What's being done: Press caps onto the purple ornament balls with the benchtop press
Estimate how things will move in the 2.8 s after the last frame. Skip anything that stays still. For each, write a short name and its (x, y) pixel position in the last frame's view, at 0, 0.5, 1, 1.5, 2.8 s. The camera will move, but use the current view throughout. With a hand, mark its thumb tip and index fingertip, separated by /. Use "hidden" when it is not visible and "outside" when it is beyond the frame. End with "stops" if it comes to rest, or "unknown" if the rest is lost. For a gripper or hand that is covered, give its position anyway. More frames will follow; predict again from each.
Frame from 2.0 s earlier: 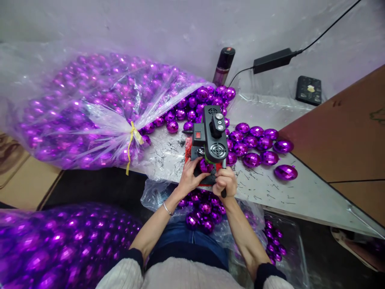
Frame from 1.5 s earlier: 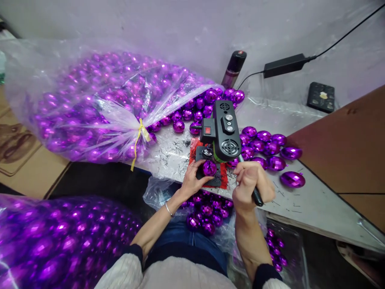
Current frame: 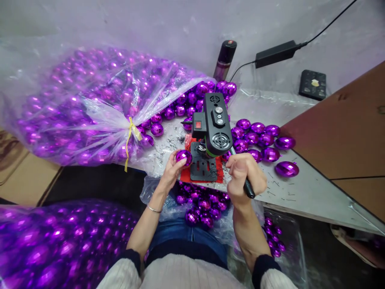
purple ornament ball: (183, 158) (197, 157) (205, 159) (206, 161) (203, 184)
left hand: (186, 159)/(183, 150) (198, 159)/(194, 151) (207, 166)/(201, 153) (209, 167)/(204, 154) (209, 199)/(203, 180)

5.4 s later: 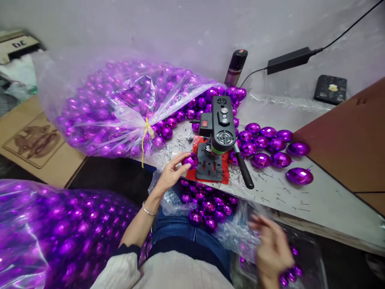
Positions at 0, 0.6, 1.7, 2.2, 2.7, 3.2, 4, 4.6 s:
black press lever handle: (245, 171) (245, 171) (245, 171) (240, 182) (232, 184) (249, 180) (246, 182) (245, 181)
purple ornament ball: (191, 161) (197, 173) (211, 161) (211, 162) (212, 162) (211, 162) hidden hidden
purple ornament ball: hidden (178, 129) (178, 129) (178, 129) (178, 129) (178, 129) (179, 128) (185, 135)
left hand: (189, 164)/(189, 152) (196, 185)/(196, 165) (215, 169)/(209, 153) (215, 169)/(209, 153) (216, 170)/(210, 154) (216, 170)/(210, 154) (187, 130)/(181, 124) (189, 138)/(184, 130)

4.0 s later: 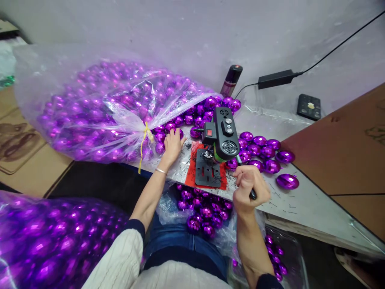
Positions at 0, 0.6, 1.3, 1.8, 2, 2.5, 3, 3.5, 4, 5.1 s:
black press lever handle: (250, 189) (249, 189) (250, 189) (250, 189) (249, 190) (249, 190) (241, 192) (238, 192) (237, 192) (245, 191)
purple ornament ball: (178, 133) (184, 140) (197, 162) (208, 167) (209, 168) (210, 166) (210, 167) (210, 167) (211, 167) hidden
left hand: (186, 136)/(180, 129) (188, 144)/(183, 135) (194, 160)/(196, 160) (211, 174)/(206, 160) (212, 177)/(208, 162) (213, 173)/(209, 158) (212, 175)/(210, 161) (213, 175)/(209, 161) (212, 175)/(210, 161) (168, 150)/(167, 141)
right hand: (243, 173)/(233, 185) (242, 173)/(233, 186) (242, 173)/(233, 184) (241, 173)/(232, 183) (241, 173)/(232, 184) (240, 174)/(231, 183) (236, 181)/(227, 187) (235, 185)/(226, 188) (237, 186)/(225, 188) (240, 177)/(231, 187)

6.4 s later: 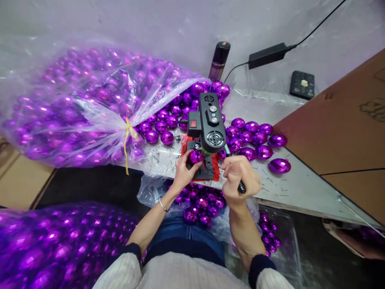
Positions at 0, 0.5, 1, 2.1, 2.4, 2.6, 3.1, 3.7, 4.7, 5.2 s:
black press lever handle: (239, 182) (237, 184) (229, 185) (221, 184) (244, 180) (238, 184) (235, 184) (244, 178) (240, 183) (228, 186)
purple ornament ball: (196, 157) (201, 159) (202, 159) (202, 161) (202, 162) (203, 186) hidden hidden hidden hidden
purple ornament ball: (167, 138) (167, 138) (167, 138) (167, 138) (167, 138) (167, 138) (166, 137) (188, 152) (202, 159) (202, 160)
left hand: (201, 162)/(193, 150) (205, 168)/(199, 154) (206, 167)/(200, 154) (206, 167)/(200, 154) (206, 172)/(200, 157) (203, 196)/(207, 188) (173, 141)/(164, 131) (191, 154)/(187, 148) (206, 169)/(200, 152) (206, 170)/(200, 153)
right hand: (230, 165)/(220, 176) (228, 168)/(219, 178) (224, 175)/(215, 181) (221, 179)/(214, 182) (232, 164)/(223, 177) (231, 167)/(223, 179) (227, 170)/(219, 180) (235, 158)/(226, 174) (230, 165)/(221, 177) (223, 177)/(215, 181)

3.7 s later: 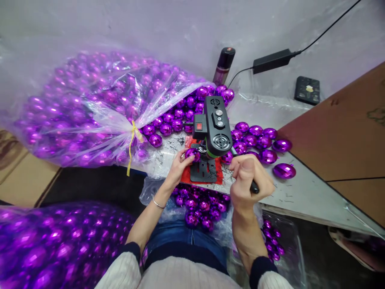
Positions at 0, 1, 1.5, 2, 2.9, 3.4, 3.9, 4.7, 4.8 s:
black press lever handle: (251, 182) (246, 188) (233, 190) (232, 189) (240, 189) (240, 188) (239, 190) (246, 187) (248, 185)
purple ornament ball: (192, 155) (206, 162) (206, 163) (206, 163) (205, 209) hidden hidden hidden hidden
purple ornament ball: (155, 140) (155, 140) (155, 140) (155, 140) (155, 140) (155, 140) (155, 140) (182, 149) (187, 154)
left hand: (195, 156)/(191, 150) (209, 172)/(204, 154) (209, 173)/(204, 156) (209, 173)/(204, 156) (204, 216)/(206, 197) unknown
right hand: (242, 162)/(232, 178) (236, 169)/(226, 180) (229, 181)/(220, 185) (230, 183)/(220, 185) (235, 174)/(225, 184) (233, 174)/(224, 184) (231, 176)/(223, 185) (239, 169)/(228, 182) (240, 166)/(228, 180)

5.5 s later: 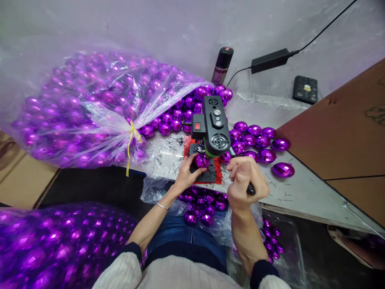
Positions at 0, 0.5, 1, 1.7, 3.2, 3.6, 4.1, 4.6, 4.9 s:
black press lever handle: (248, 185) (245, 186) (233, 188) (229, 188) (238, 186) stops
purple ornament ball: (165, 128) (165, 128) (165, 128) (165, 128) hidden (179, 154) (197, 163) (200, 161) (203, 164)
left hand: (206, 169)/(199, 155) (208, 171)/(203, 156) (207, 172)/(203, 156) (206, 171)/(202, 156) (170, 134)/(169, 123) (174, 148)/(176, 144) (202, 169)/(194, 156) (204, 168)/(198, 153) (208, 172)/(202, 157)
right hand: (239, 166)/(227, 178) (237, 168)/(227, 182) (229, 178)/(220, 184) (228, 183)/(217, 184) (231, 172)/(222, 184) stops

